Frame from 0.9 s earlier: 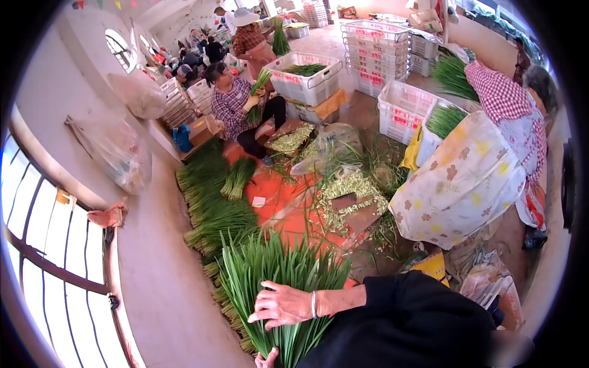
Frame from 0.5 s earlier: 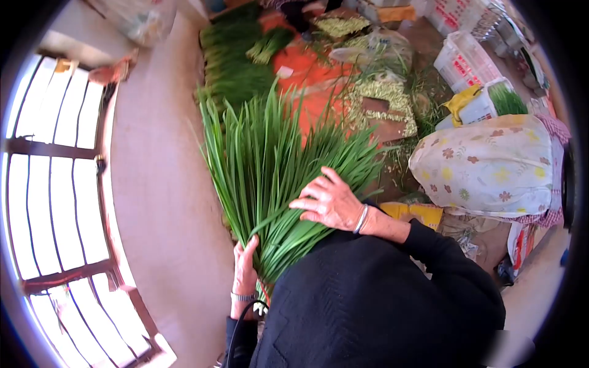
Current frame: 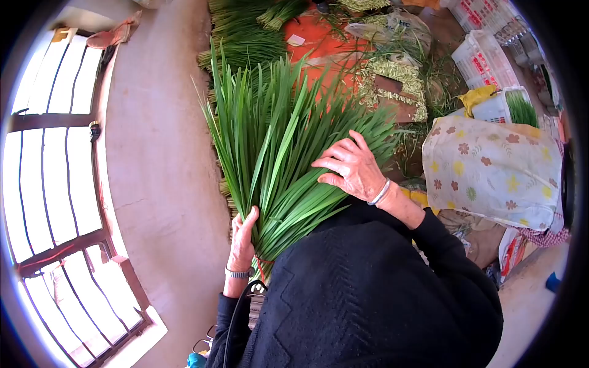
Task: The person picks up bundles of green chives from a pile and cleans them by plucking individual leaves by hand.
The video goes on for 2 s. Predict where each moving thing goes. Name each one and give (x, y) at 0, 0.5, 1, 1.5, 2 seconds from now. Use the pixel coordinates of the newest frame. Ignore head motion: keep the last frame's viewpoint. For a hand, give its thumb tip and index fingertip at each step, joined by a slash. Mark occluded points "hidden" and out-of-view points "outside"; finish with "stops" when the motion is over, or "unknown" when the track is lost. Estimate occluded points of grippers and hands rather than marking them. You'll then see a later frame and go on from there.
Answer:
bundle of green chives with red band: (276, 170) (269, 140) (328, 85) (384, 101) (411, 96)
left hand: (255, 214)/(257, 204) (241, 161)/(256, 159) (305, 77)/(317, 79) (360, 139)/(375, 144) (395, 102)/(417, 112)
right hand: (321, 179)/(321, 165) (382, 112)/(381, 99) (349, 97)/(339, 107) (409, 127)/(389, 131) (434, 139)/(411, 140)

